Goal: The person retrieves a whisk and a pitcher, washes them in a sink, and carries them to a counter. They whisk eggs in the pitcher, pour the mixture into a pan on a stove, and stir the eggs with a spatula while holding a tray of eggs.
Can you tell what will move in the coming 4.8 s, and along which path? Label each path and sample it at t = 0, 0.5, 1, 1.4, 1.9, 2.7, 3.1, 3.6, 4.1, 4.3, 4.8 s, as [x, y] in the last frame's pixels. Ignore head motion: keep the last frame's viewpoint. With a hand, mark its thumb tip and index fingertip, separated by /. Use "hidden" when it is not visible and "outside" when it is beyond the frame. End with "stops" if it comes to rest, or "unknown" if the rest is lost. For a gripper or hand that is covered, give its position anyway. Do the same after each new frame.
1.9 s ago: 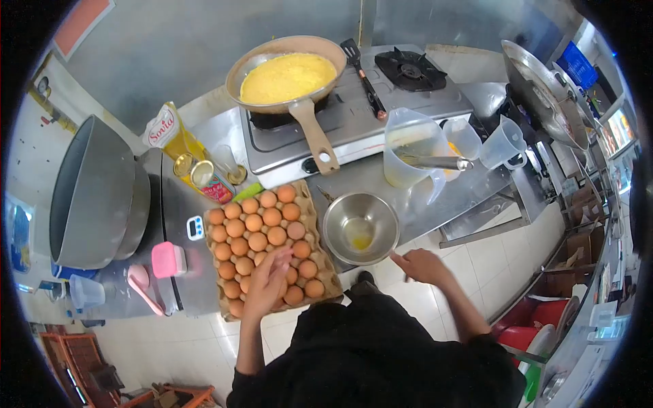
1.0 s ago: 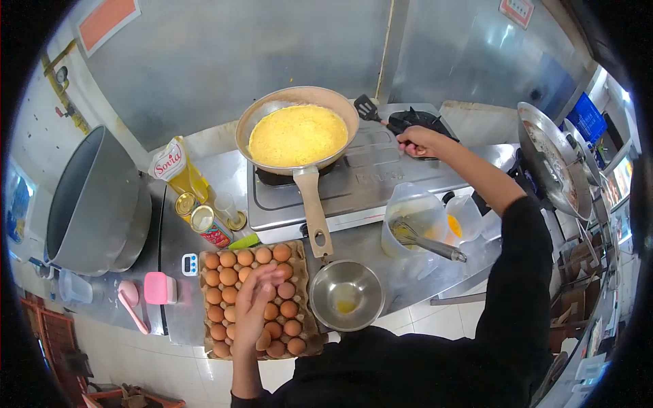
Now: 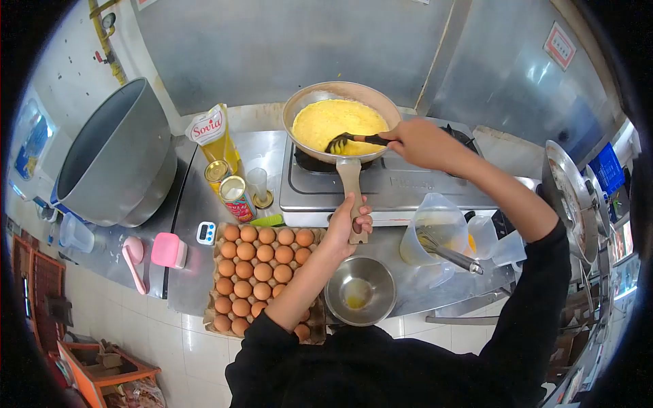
black slotted spatula: [369, 139] [343, 115] [391, 125] [376, 134] [359, 102] [373, 126] [366, 115] [382, 136] [322, 148] [310, 130] [351, 101]
right hand: [395, 147]/[386, 137] [356, 127]/[355, 124] [417, 121]/[412, 117] [393, 147]/[391, 144] [371, 105]/[372, 102] [388, 132]/[387, 130] [392, 126]/[384, 122] [421, 119]/[411, 121] [356, 175]/[361, 176] [317, 160]/[318, 157] [368, 110]/[377, 115]

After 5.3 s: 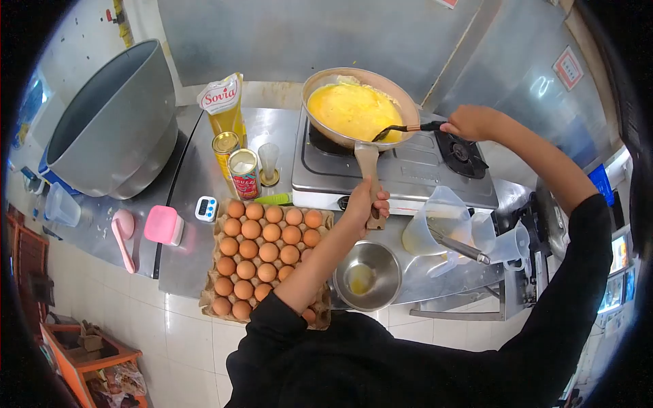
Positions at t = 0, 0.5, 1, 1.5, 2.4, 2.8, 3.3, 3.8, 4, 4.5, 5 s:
black slotted spatula: [410, 129] [368, 116] [365, 90] [404, 133] [365, 94] [411, 108] [393, 124] [376, 105] [365, 97] [408, 126] [399, 118]
left hand: [367, 174]/[379, 186] [368, 177]/[377, 189] [370, 180]/[377, 193] [368, 180]/[379, 190] [365, 185]/[373, 197] stops
right hand: [444, 127]/[463, 130] [395, 118]/[415, 118] [377, 95]/[381, 94] [425, 136]/[444, 139] [377, 105]/[394, 104] [442, 111]/[462, 109] [419, 131]/[430, 128] [394, 115]/[401, 110] [377, 105]/[381, 102] [432, 112]/[427, 119] [427, 126]/[420, 123]

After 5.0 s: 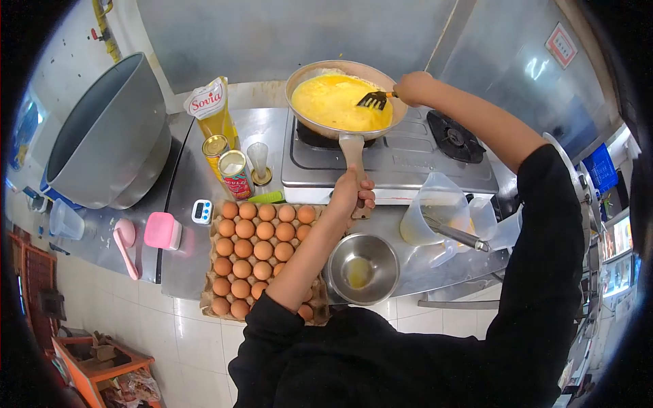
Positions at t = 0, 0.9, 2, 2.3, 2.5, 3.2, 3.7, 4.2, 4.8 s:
black slotted spatula: [388, 95] [386, 76] [385, 78] [406, 92] [398, 92] [346, 62] [372, 111] [328, 91] [387, 80]
right hand: [416, 99]/[409, 98] [413, 61]/[403, 64] [425, 71]/[402, 64] [435, 87]/[428, 86] [421, 91]/[421, 92] [373, 56]/[363, 51] [407, 105]/[422, 107] [342, 104]/[340, 104] [414, 78]/[410, 77]

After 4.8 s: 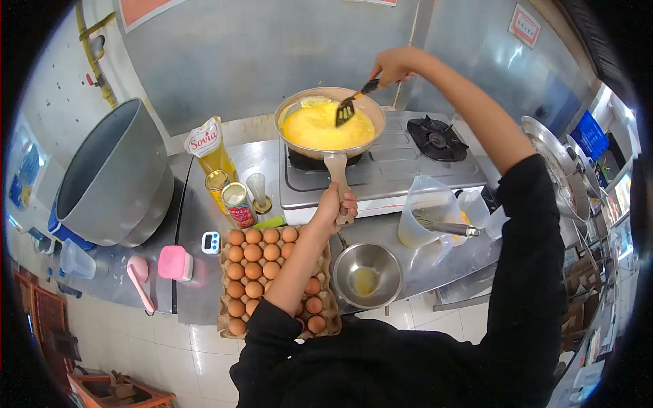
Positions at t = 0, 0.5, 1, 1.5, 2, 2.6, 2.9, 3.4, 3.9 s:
black slotted spatula: [358, 96] [344, 121] [313, 104] [349, 92] [369, 117] [324, 109] [338, 89] [344, 120] [326, 101]
right hand: [380, 90]/[377, 89] [373, 116]/[352, 111] [330, 104]/[334, 103] [368, 83]/[373, 77] [396, 102]/[407, 98] [343, 109]/[354, 109] [357, 91]/[364, 88] [370, 120]/[378, 119] [339, 102]/[341, 102]

